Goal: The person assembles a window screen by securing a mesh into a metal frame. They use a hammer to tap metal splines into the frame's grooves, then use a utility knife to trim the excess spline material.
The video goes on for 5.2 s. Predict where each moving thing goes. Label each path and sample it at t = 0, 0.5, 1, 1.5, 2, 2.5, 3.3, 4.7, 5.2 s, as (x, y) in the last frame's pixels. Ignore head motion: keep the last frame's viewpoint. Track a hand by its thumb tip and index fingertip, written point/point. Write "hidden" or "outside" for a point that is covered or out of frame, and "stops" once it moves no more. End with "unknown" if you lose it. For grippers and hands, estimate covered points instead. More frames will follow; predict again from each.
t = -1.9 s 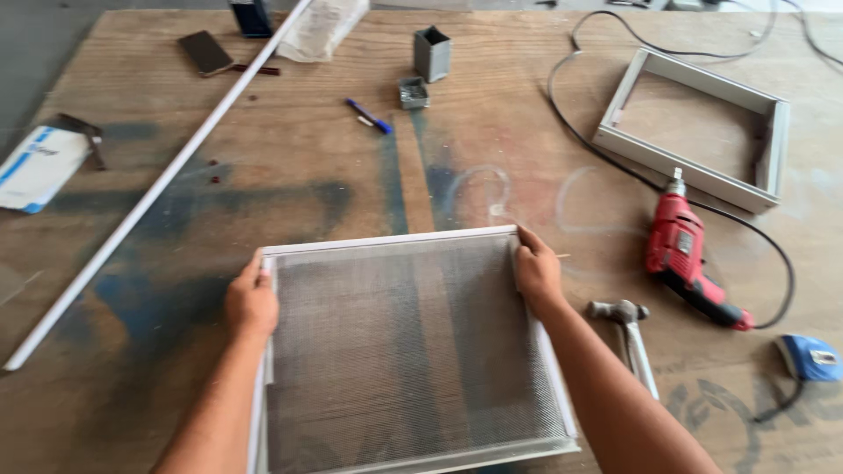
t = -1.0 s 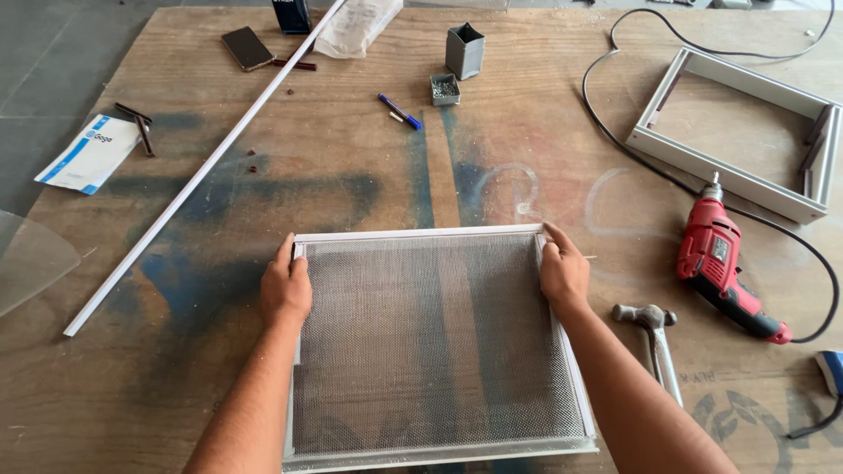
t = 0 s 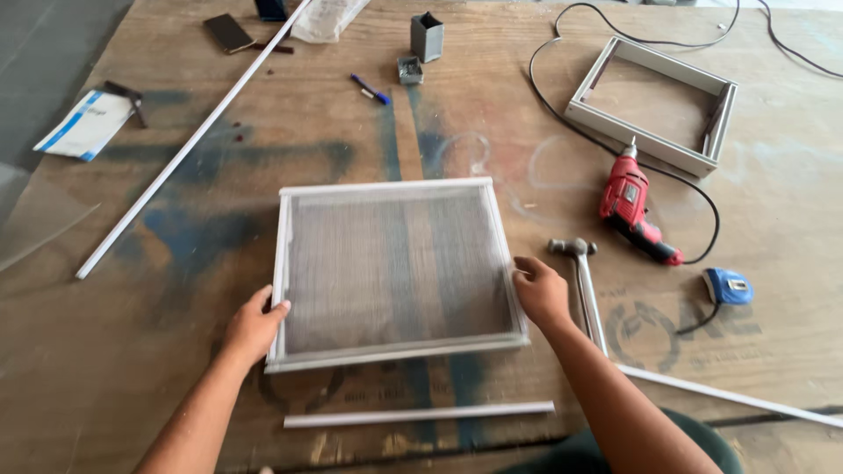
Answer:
white-edged mesh screen frame: (393, 269) (392, 288) (389, 283) (385, 269) (384, 270) (376, 279) (376, 279) (398, 278) (401, 280)
short white spline strip: (420, 413) (414, 424) (436, 337) (471, 293) (471, 283) (373, 359) (350, 344) (443, 304) (435, 341)
left hand: (296, 289)/(274, 270) (329, 408)/(323, 397) (263, 339)/(240, 325) (258, 291)/(252, 308) (260, 294)/(252, 313) (238, 304)/(227, 316) (170, 305)/(168, 314) (285, 368)/(278, 355) (253, 363)/(263, 347)
right hand: (515, 268)/(516, 255) (475, 427)/(468, 408) (489, 361)/(488, 349) (503, 330)/(508, 318) (504, 329)/(510, 319) (385, 342)/(380, 332) (391, 331)/(385, 336) (494, 333)/(490, 320) (481, 355)/(474, 344)

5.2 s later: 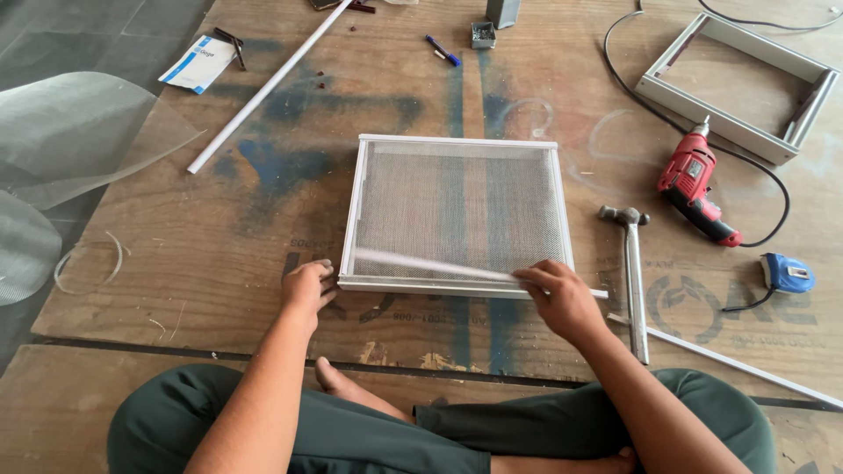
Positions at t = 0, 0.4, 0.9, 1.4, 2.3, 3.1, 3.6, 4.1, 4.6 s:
short white spline strip: (481, 273) (463, 287) (455, 283) (458, 283) (454, 285) (455, 284) (457, 285) stops
left hand: (330, 256)/(337, 248) (346, 261)/(345, 261) (348, 268)/(342, 271) (347, 269)/(344, 271) (346, 269)/(343, 271) (342, 272)/(339, 275) (345, 271)/(341, 276) (349, 274)/(344, 273) (350, 275)/(345, 267)
right hand: (524, 283)/(518, 274) (507, 293)/(502, 284) (533, 281)/(536, 268) (589, 277)/(586, 275) (576, 280)/(580, 282) (574, 280)/(579, 291) (576, 283)/(586, 297) stops

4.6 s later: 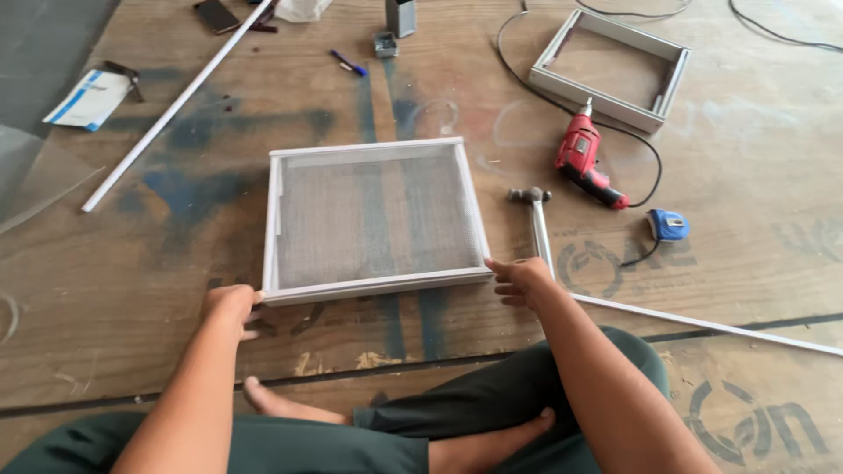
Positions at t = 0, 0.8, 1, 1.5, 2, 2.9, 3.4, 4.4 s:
short white spline strip: (377, 283) (380, 273) (380, 272) (376, 275) (376, 275) (356, 280) (341, 282) (326, 289)
ball-peen hammer with metal handle: (543, 245) (567, 232) (560, 253) (568, 253) (528, 250) (466, 271) (408, 271) (348, 276)
left hand: (263, 288)/(259, 281) (438, 270)/(436, 261) (439, 270)/(435, 262) (436, 271)/(435, 267) (426, 269)/(428, 265) (345, 278)/(344, 272) (302, 279)/(298, 270) (209, 276)/(210, 274)
right hand: (476, 259)/(492, 271) (542, 237)/(554, 228) (549, 255)/(556, 250) (550, 254)/(553, 249) (514, 249)/(521, 249) (451, 269)/(454, 268) (396, 275)/(398, 272) (329, 278)/(332, 275)

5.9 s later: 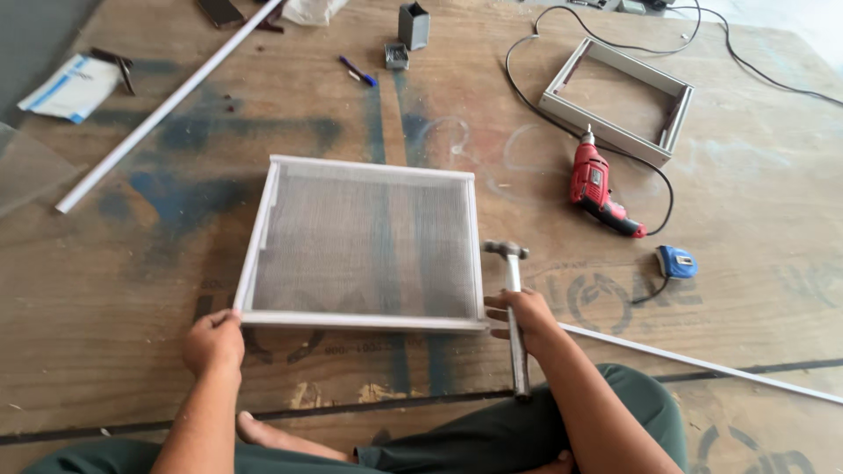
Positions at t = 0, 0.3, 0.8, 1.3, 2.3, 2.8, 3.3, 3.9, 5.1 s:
white-edged mesh screen frame: (364, 242) (330, 218) (329, 218) (332, 216) (336, 211) (366, 235) (366, 244) (365, 244) (373, 251)
short white spline strip: (362, 320) (354, 276) (353, 273) (356, 272) (366, 265) (388, 288) (412, 313) (364, 316) (370, 321)
ball-peen hammer with metal handle: (516, 317) (483, 247) (530, 290) (524, 305) (520, 275) stops
left hand: (238, 291)/(233, 297) (239, 296)/(236, 301) (240, 293)/(237, 300) (239, 290)/(238, 298) (229, 236)/(216, 242) unknown
right hand: (501, 291)/(497, 289) (466, 231)/(470, 223) (511, 273)/(507, 269) (508, 279)/(506, 278) (462, 230)/(461, 214) (482, 260)/(483, 258) (490, 285)/(490, 292) (493, 298)/(491, 314) (817, 465)/(766, 442)

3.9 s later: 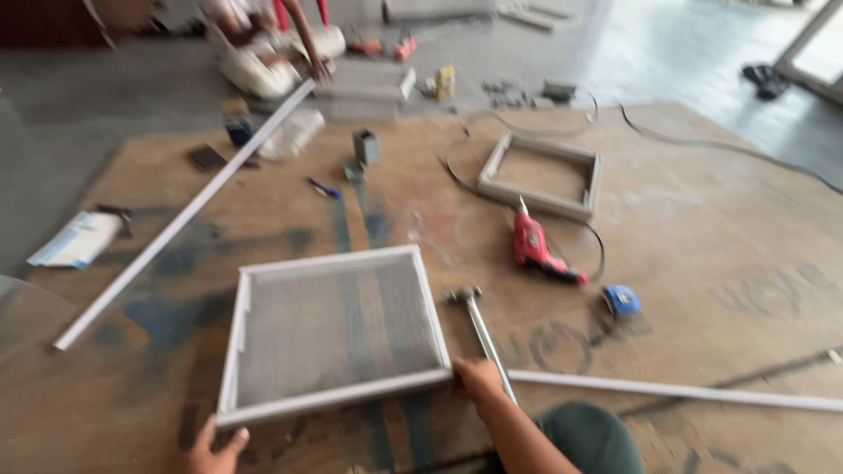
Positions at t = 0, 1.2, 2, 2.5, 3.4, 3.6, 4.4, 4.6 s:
left hand: (265, 395)/(220, 372) (304, 404)/(238, 392) (302, 382)/(258, 355) (291, 394)/(248, 369) (257, 346)/(231, 320) (204, 372)/(178, 353) (384, 335)/(368, 309) (433, 327)/(421, 296)
right hand: (447, 355)/(448, 371) (772, 463)/(726, 452) (516, 371)/(525, 368) (497, 366)/(516, 352) (374, 334)/(384, 316) (427, 330)/(440, 324) (442, 313)/(436, 321) (448, 310)/(437, 317)

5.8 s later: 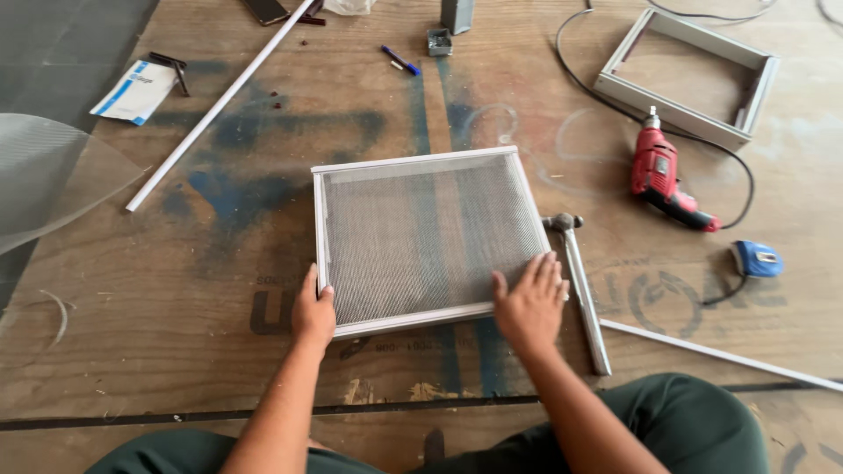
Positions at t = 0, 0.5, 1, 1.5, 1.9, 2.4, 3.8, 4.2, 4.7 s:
white-edged mesh screen frame: (428, 238) (426, 242) (424, 240) (427, 240) (426, 238) (429, 232) (426, 235) (426, 239) (415, 253)
short white spline strip: (444, 313) (444, 314) (442, 314) (443, 314) (447, 314) (438, 318) (447, 315) (439, 316) (418, 332)
left hand: (332, 275)/(312, 250) (327, 281)/(314, 256) (322, 282)/(311, 259) (318, 286)/(313, 258) (315, 279)/(309, 264) (317, 268)/(310, 258) (313, 265)/(307, 252) (319, 266)/(310, 253) (303, 221)/(290, 209)
right hand: (495, 271)/(541, 251) (349, 352)/(375, 302) (450, 316)/(488, 287) (322, 364)/(321, 317) (328, 247)/(334, 211) (300, 165)/(322, 127) (338, 334)/(342, 270) (521, 245)/(540, 225) (531, 225)/(531, 220)

